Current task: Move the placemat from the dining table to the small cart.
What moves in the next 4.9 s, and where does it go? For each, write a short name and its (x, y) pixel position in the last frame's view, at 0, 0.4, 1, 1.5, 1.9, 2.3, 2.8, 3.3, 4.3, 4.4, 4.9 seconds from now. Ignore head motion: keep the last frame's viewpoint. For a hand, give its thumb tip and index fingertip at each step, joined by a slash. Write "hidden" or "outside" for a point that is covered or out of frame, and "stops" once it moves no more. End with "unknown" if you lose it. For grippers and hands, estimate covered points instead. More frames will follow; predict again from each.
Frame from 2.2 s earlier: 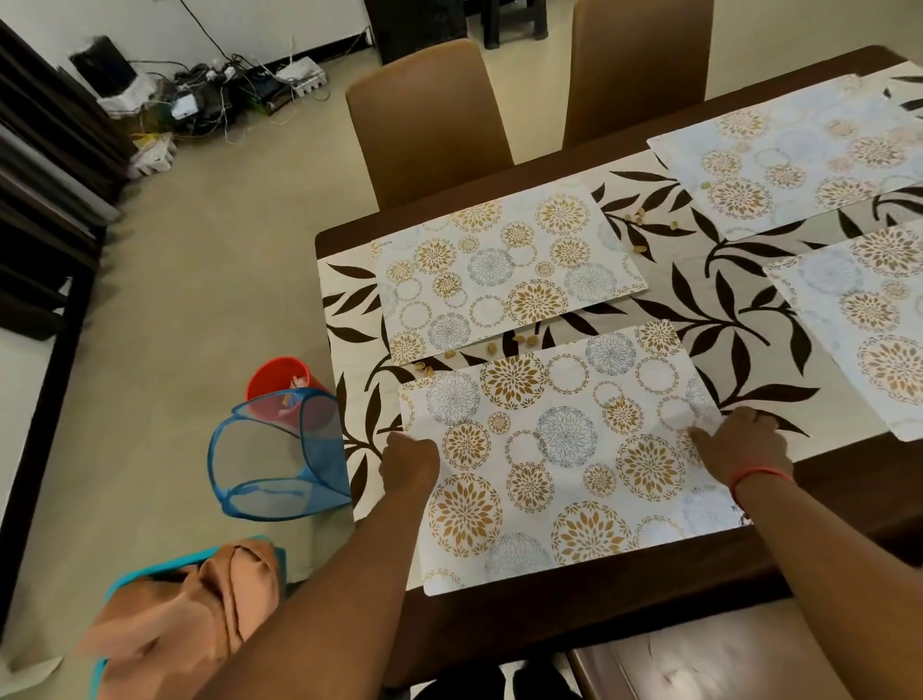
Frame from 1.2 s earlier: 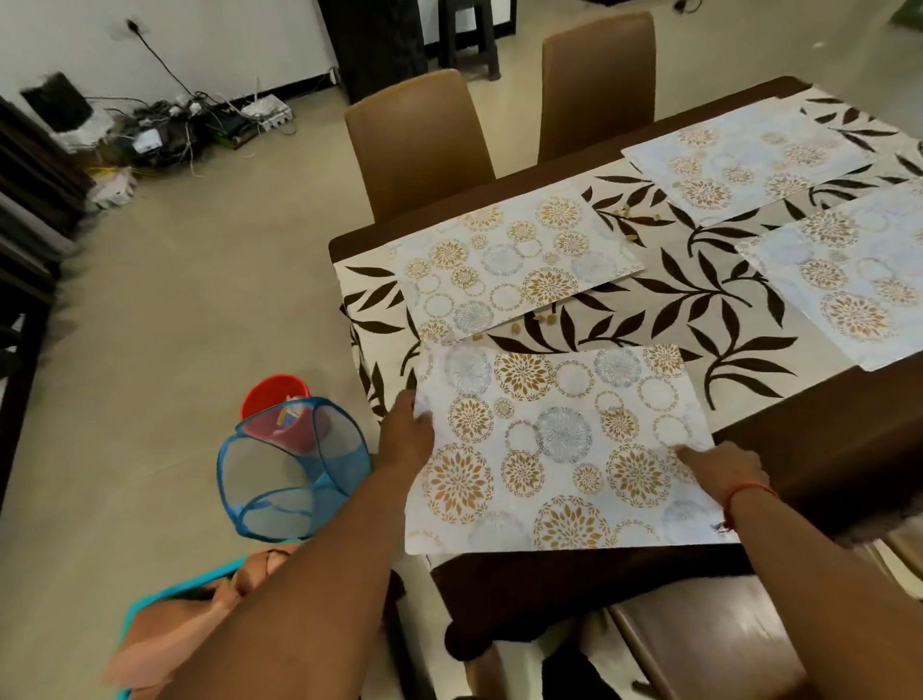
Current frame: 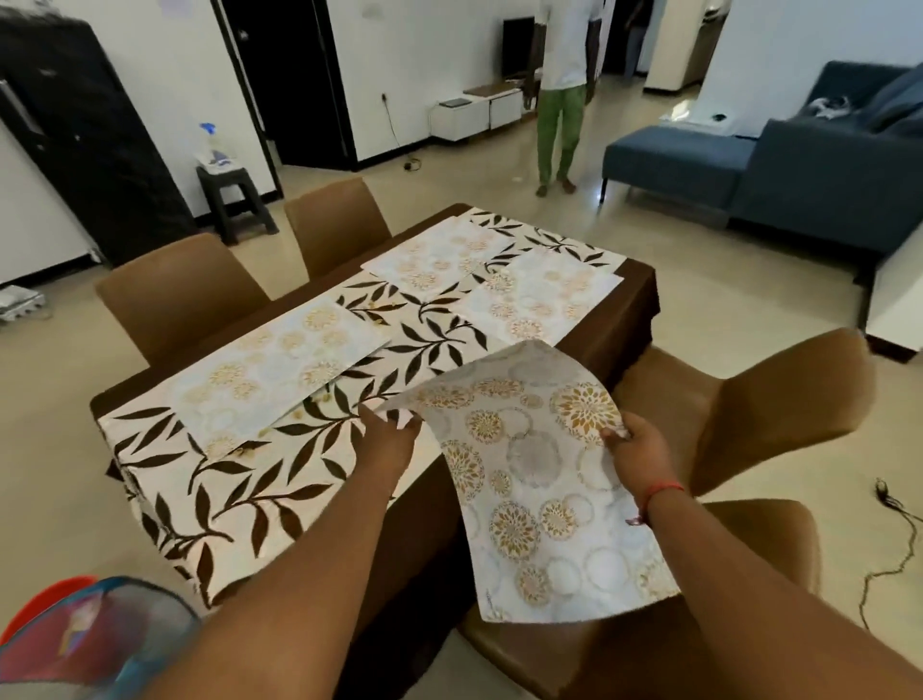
white placemat with gold and grey circles: (535, 476) (618, 458) (752, 432) (914, 330) (873, 253) (816, 201) (724, 204) (658, 198) (571, 254) (567, 258) (546, 277)
left hand: (420, 417)/(366, 405) (525, 464)/(514, 466) (656, 397)/(633, 378) (824, 299)/(820, 295) (795, 254)/(796, 256) (759, 206)/(747, 207) (702, 222)/(690, 225) (647, 225)/(637, 229) (612, 278)/(600, 282) (609, 280)/(597, 283) (587, 287)/(591, 304)
right hand: (604, 427)/(597, 423) (715, 455)/(704, 442) (845, 450)/(826, 435) outside outside (880, 208)/(872, 202) (756, 198)/(749, 194) (683, 180)/(669, 178) (549, 228)/(537, 232) (543, 232)/(531, 238) (519, 256)/(501, 260)

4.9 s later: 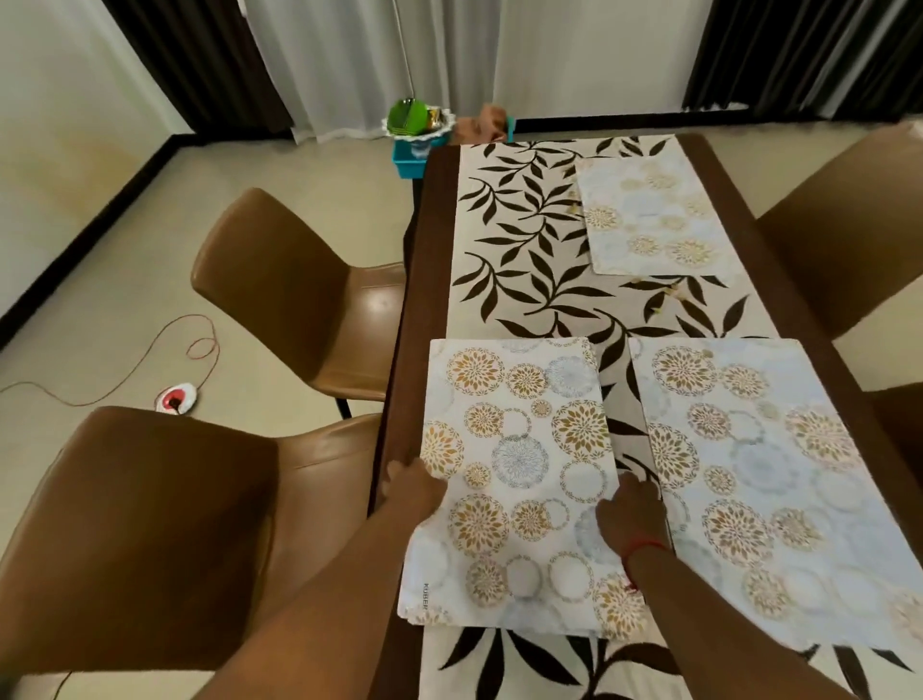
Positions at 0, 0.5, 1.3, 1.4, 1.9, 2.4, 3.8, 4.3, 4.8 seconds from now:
white placemat with gold and grey circles: (519, 472) (522, 473) (766, 485) (802, 503) (805, 501) (781, 480) outside outside outside
left hand: (440, 476)/(424, 465) (428, 482)/(430, 483) (654, 486)/(655, 491) (695, 499)/(692, 501) (697, 500)/(705, 502) (694, 494)/(667, 482) outside outside outside
right hand: (607, 500)/(627, 478) (610, 490)/(615, 464) (890, 518)/(874, 483) outside/(909, 508) (916, 525)/(905, 512) (881, 509)/(892, 491) outside outside outside

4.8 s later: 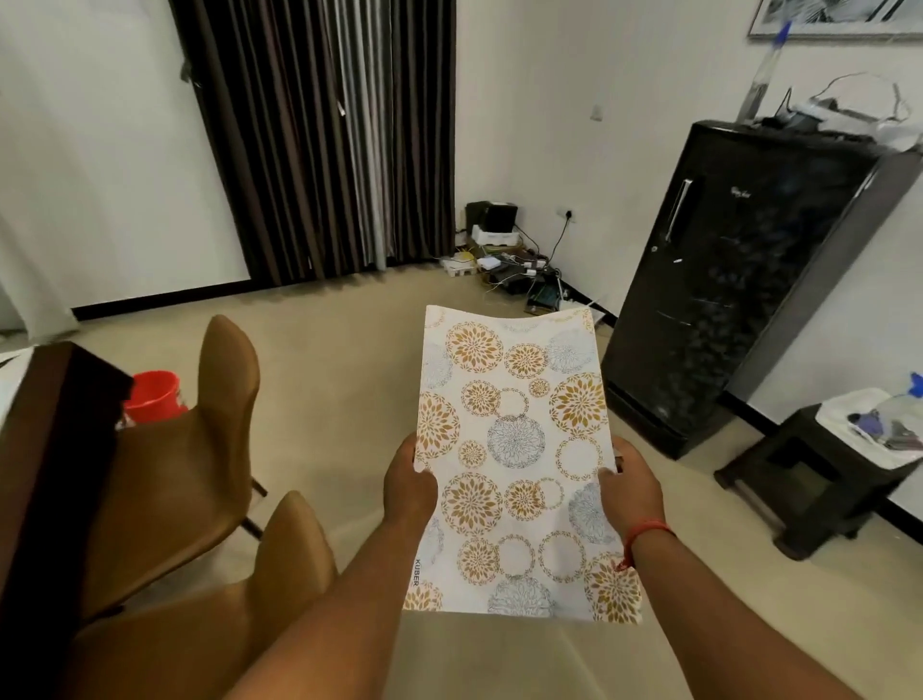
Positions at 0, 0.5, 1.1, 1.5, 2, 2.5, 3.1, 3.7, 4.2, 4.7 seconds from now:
white placemat with gold and grey circles: (516, 453) (497, 319) (360, 269) (267, 249) (149, 254) (18, 315) outside outside outside outside
left hand: (423, 477)/(424, 434) (439, 341)/(437, 317) (326, 287)/(315, 275) (234, 265)/(224, 255) (133, 270)/(115, 262) (50, 337)/(8, 344) (18, 361)/outside outside (5, 417)/(14, 421) outside
right hand: (605, 470)/(597, 436) (555, 321)/(548, 305) (402, 262)/(390, 252) (305, 240)/(292, 233) (171, 240)/(151, 237) (20, 292)/outside outside outside outside outside

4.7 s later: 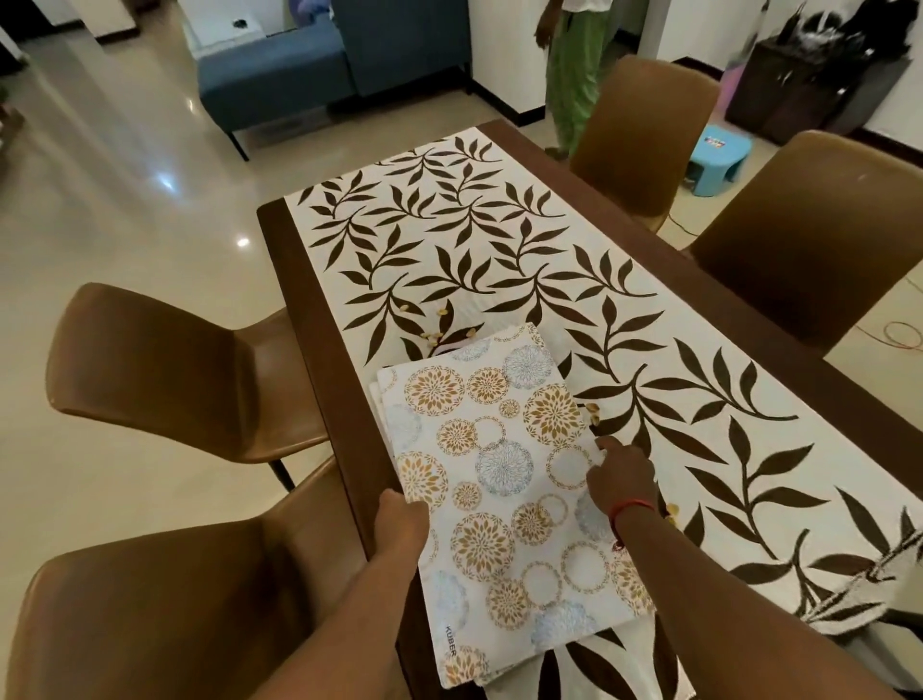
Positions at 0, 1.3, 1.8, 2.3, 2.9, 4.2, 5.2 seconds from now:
white placemat with gold and grey circles: (508, 486) (411, 673) outside hidden hidden outside outside
left hand: (416, 507)/(412, 507) (378, 515)/(394, 452) outside unknown
right hand: (600, 469)/(598, 440) (652, 695)/(656, 644) outside unknown

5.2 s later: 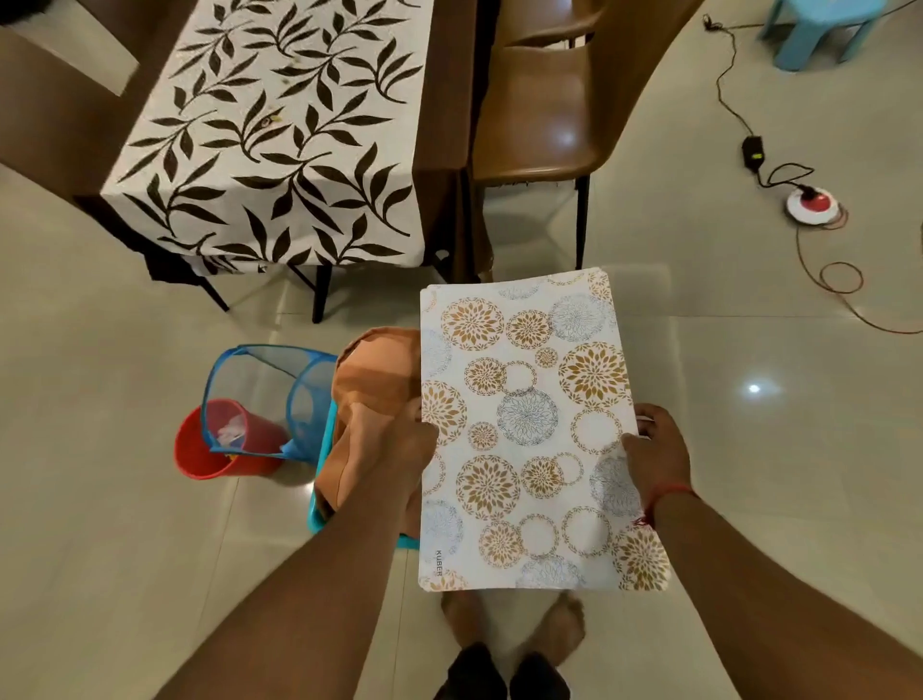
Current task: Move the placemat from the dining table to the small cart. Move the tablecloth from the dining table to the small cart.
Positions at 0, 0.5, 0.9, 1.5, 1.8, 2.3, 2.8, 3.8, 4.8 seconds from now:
white placemat with gold and grey circles: (528, 430) (533, 434) (525, 434) (517, 450) (516, 457) (515, 467) (512, 478) (717, 404) hidden
left hand: (437, 432)/(448, 411) (446, 437)/(453, 414) (445, 432)/(447, 424) (437, 442)/(433, 429) (433, 445)/(432, 438) (432, 451)/(431, 441) (462, 421)/(443, 407) outside outside
right hand: (629, 440)/(627, 410) (632, 442)/(630, 424) (631, 454)/(626, 440) (627, 482)/(624, 457) (627, 488)/(618, 473) (617, 490)/(620, 480) (622, 455)/(646, 447) outside outside

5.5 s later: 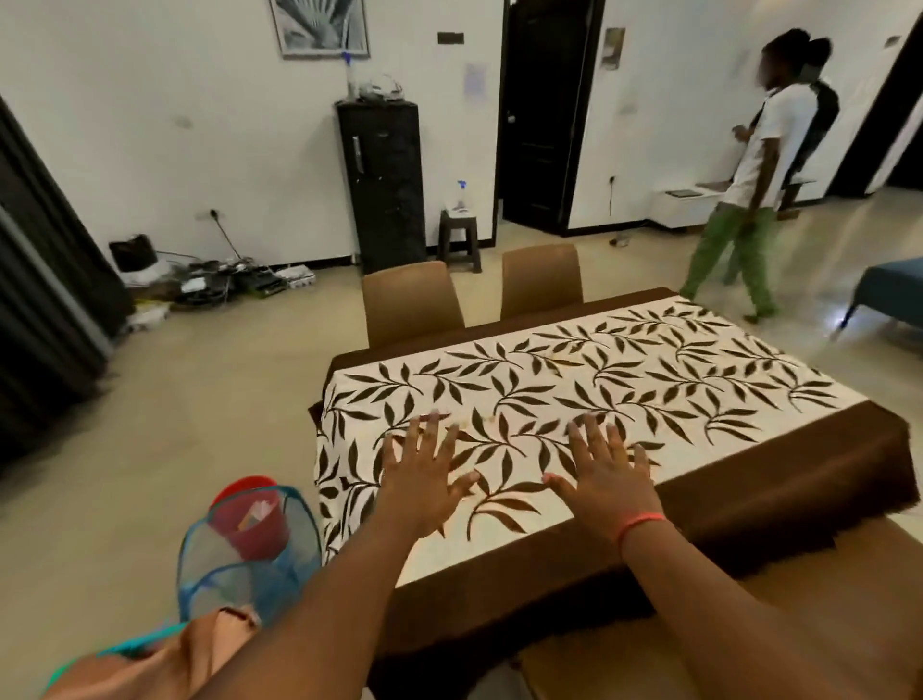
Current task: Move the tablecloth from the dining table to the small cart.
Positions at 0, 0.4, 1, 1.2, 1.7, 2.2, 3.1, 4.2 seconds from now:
small yellow food scraps: hidden (453, 408) (453, 408) (447, 408) (432, 407) (428, 404) hidden hidden
left hand: (473, 468)/(454, 419) (405, 440)/(393, 411) (412, 438)/(400, 420) (423, 435)/(412, 418) (421, 433)/(422, 424) (414, 426)/(421, 423) (379, 428)/(389, 436) (475, 387)/(483, 397)
right hand: (548, 465)/(575, 416) (483, 426)/(504, 397) (481, 421)/(494, 401) (470, 419)/(473, 402) (462, 424)/(451, 421) (433, 415)/(431, 415) (438, 432)/(428, 431) (519, 372)/(526, 365)

